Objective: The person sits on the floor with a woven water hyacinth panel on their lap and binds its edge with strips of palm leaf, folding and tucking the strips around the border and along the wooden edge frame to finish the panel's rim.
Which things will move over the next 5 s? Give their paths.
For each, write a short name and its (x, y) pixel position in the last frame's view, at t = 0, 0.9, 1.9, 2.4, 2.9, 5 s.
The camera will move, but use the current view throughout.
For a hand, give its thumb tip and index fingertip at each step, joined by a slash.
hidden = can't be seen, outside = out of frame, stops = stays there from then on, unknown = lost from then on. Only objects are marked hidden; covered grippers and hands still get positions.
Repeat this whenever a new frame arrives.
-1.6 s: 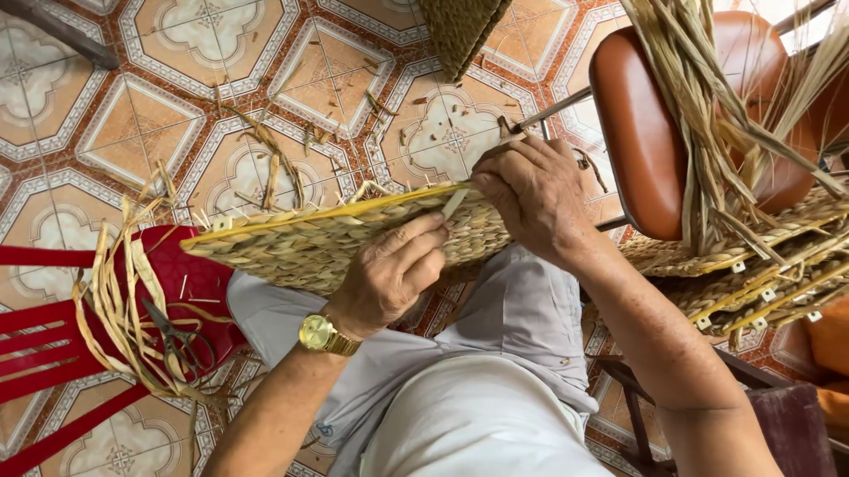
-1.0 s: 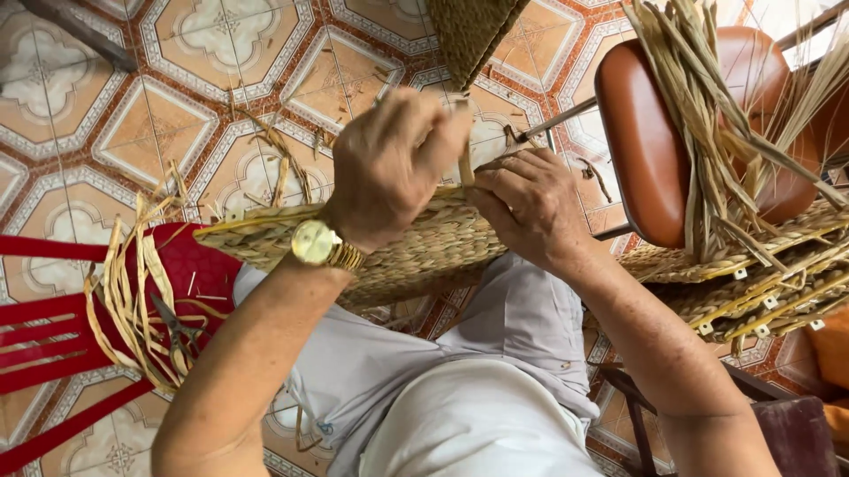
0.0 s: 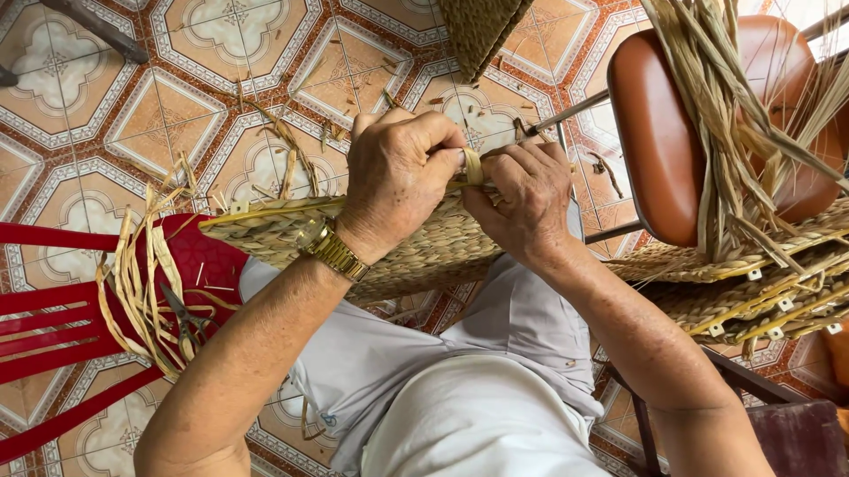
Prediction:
woven water hyacinth panel with yellow rim: (391, 249) (386, 239) (383, 221) (383, 213) (383, 212) (375, 238)
short pale leaf strip: (472, 166) (456, 168) (460, 195) (461, 196) (459, 191) (452, 192)
long pale leaf strip: hidden hidden hidden hidden (730, 59) outside
left hand: (462, 151)/(458, 155) (448, 199)/(450, 188) (471, 231)/(465, 230) (479, 235)/(476, 231) (480, 229)/(476, 224) (196, 332)/(166, 244)
right hand: (467, 191)/(484, 180) (470, 171)/(472, 161) (608, 101)/(608, 107) (722, 109)/(717, 119) (773, 103)/(761, 112) (527, 148)/(525, 139)

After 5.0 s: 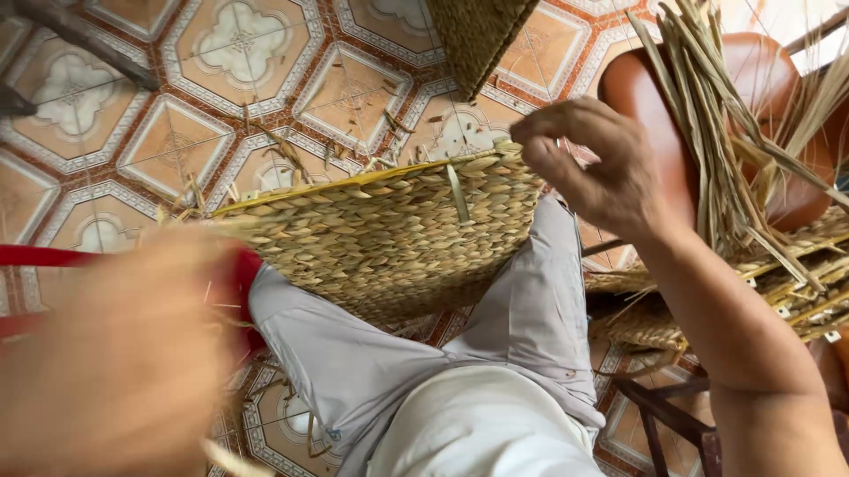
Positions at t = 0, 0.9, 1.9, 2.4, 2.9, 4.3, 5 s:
woven water hyacinth panel with yellow rim: (385, 232) (385, 232) (385, 232) (385, 232) (397, 231) (369, 243) (376, 250)
long pale leaf strip: (228, 458) (413, 277) (362, 258) (431, 193) (425, 176) (369, 258) (372, 253)
left hand: (236, 289)/(216, 211) (441, 231)/(445, 240) (289, 288)/(265, 252) (426, 197)/(414, 197) (436, 187)/(421, 176) (444, 236)/(443, 194) (447, 228)/(448, 189)
right hand: (527, 152)/(526, 145) (467, 227)/(469, 226) (469, 236)/(459, 233) (491, 123)/(482, 114) (465, 168)/(463, 162) (454, 187)/(454, 177) (458, 190)/(456, 184)

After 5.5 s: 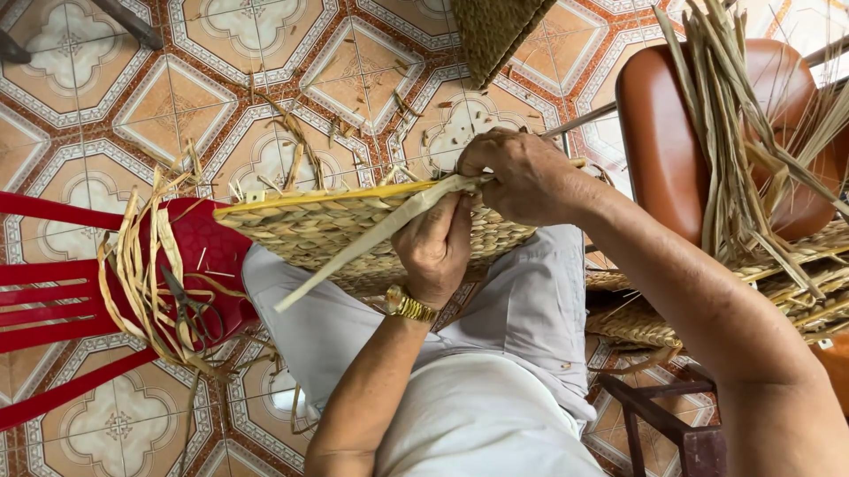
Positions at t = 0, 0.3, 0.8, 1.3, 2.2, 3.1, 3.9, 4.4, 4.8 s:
woven water hyacinth panel with yellow rim: (387, 236) (391, 231) (397, 229) (396, 230) (400, 227) (399, 231) (408, 228) stops
long pale leaf strip: (371, 238) (380, 234) (390, 229) (387, 233) (466, 258) (292, 98) (486, 154) (590, 67) (513, 189)
left hand: (464, 198)/(457, 180) (472, 185)/(468, 188) (480, 198)/(476, 197) (472, 209)/(475, 221) (469, 272)/(466, 260) unknown
right hand: (494, 183)/(471, 172) (488, 187)/(477, 167) (495, 187)/(480, 170) (482, 200)/(485, 167) (468, 179)/(466, 173) (463, 193)/(479, 183) (473, 195)/(479, 171) (466, 188)/(473, 173) (461, 193)/(471, 170)

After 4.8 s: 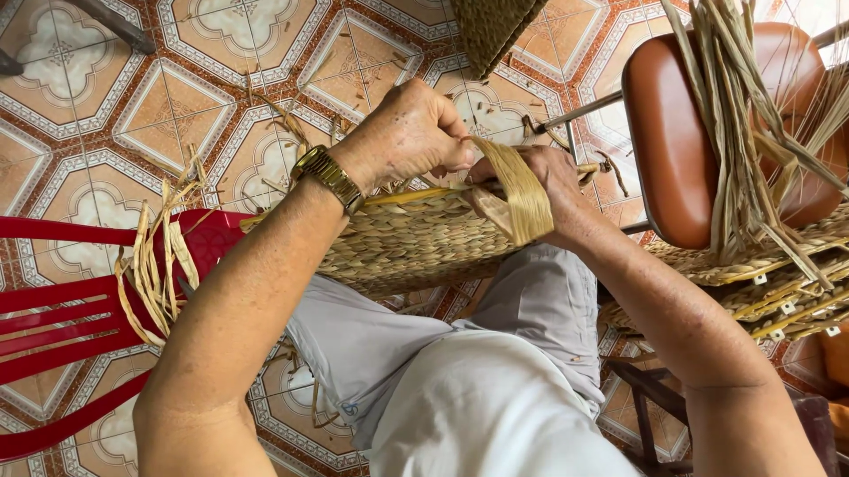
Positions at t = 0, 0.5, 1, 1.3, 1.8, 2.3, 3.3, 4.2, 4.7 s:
long pale leaf strip: (523, 192) (574, 138) (564, 129) (544, 136) (552, 125) (549, 145) (560, 135) (547, 121) (559, 114)
left hand: (470, 157)/(462, 151) (473, 163)/(468, 161) (468, 170)/(462, 169) (466, 161)/(462, 165) (460, 172)/(452, 170) (465, 163)/(456, 163) (468, 140)/(462, 109) (469, 120)/(465, 113) (473, 132)/(468, 130)
right hand: (470, 199)/(479, 174) (474, 197)/(488, 187) (473, 191)/(491, 167) (475, 188)/(488, 167) (472, 192)/(483, 145) (471, 193)/(472, 150) (469, 192)/(467, 136) (468, 188)/(469, 151) (470, 189)/(475, 170)

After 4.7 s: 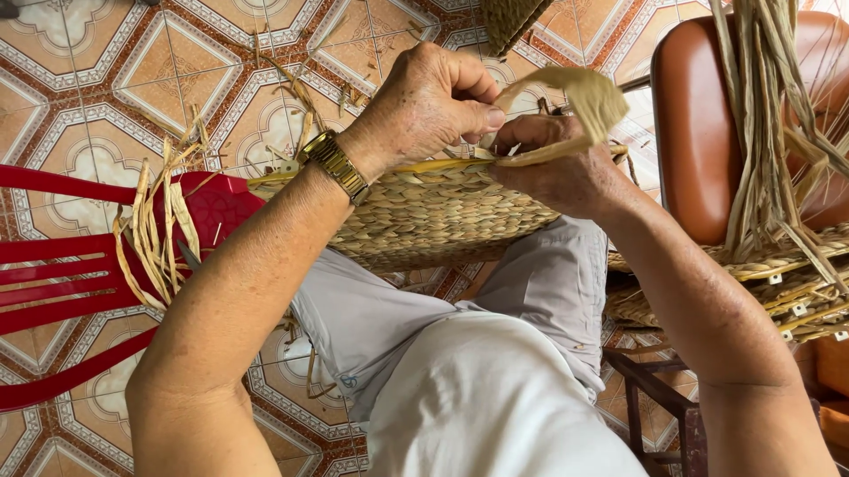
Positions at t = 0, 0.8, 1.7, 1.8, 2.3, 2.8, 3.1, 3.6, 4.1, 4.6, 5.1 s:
woven water hyacinth panel with yellow rim: (431, 213) (415, 218) (418, 220) (419, 217) (430, 222) (420, 217) (424, 216) (420, 217) (427, 217) stops
long pale leaf strip: (593, 101) (517, 195) (540, 219) (551, 210) (542, 148) (565, 173) (573, 169) (594, 85) (497, 104) (461, 215) (476, 221)
left hand: (500, 115)/(495, 112) (480, 200)/(476, 188) (465, 184)/(463, 178) (462, 184)/(455, 176) (482, 128)/(475, 129) (474, 183)/(470, 174) (470, 179)/(469, 180) (471, 190)/(467, 195) (475, 261)/(470, 267) (424, 326)/(418, 310) (470, 262)/(467, 270)
right hand: (490, 176)/(496, 155) (491, 195)/(475, 147) (488, 179)/(479, 163) (490, 182)/(478, 165) (486, 184)/(477, 149) (498, 180)/(472, 154) (497, 186)/(473, 160) (494, 172)/(486, 165) (490, 169)/(488, 162) (491, 161)/(500, 132) (502, 167)/(514, 124)

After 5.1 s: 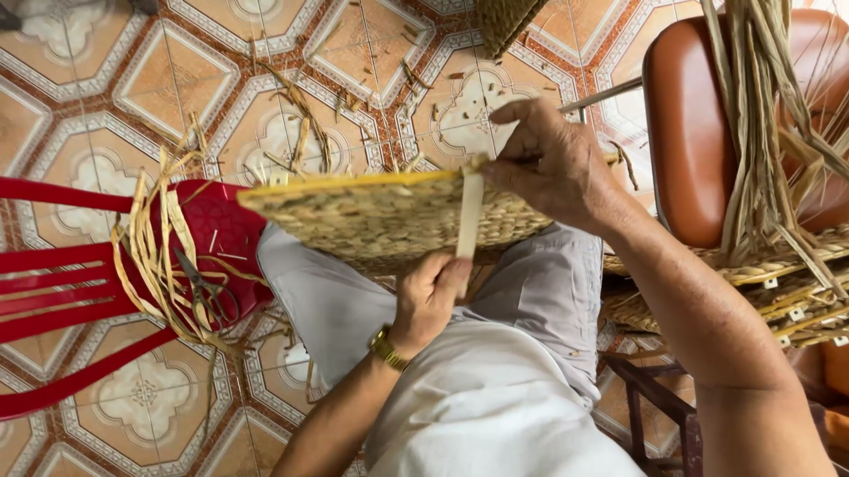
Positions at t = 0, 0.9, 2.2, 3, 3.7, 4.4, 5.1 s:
woven water hyacinth panel with yellow rim: (419, 216) (416, 213) (417, 227) (408, 228) (419, 235) (428, 229) (426, 229)
long pale leaf strip: (468, 219) (466, 236) (423, 85) (468, 77) (501, 188) (505, 72) (528, 80)
left hand: (463, 259)/(461, 268) (463, 225)/(466, 229) outside outside (474, 127)/(463, 124) (486, 117)/(480, 123) (474, 96)/(457, 98)
right hand: (492, 165)/(504, 122) (489, 183)/(492, 164) (474, 195)/(488, 189) (470, 203)/(483, 197) (481, 208)/(481, 177) (478, 174)/(488, 177) (475, 204)/(476, 185)

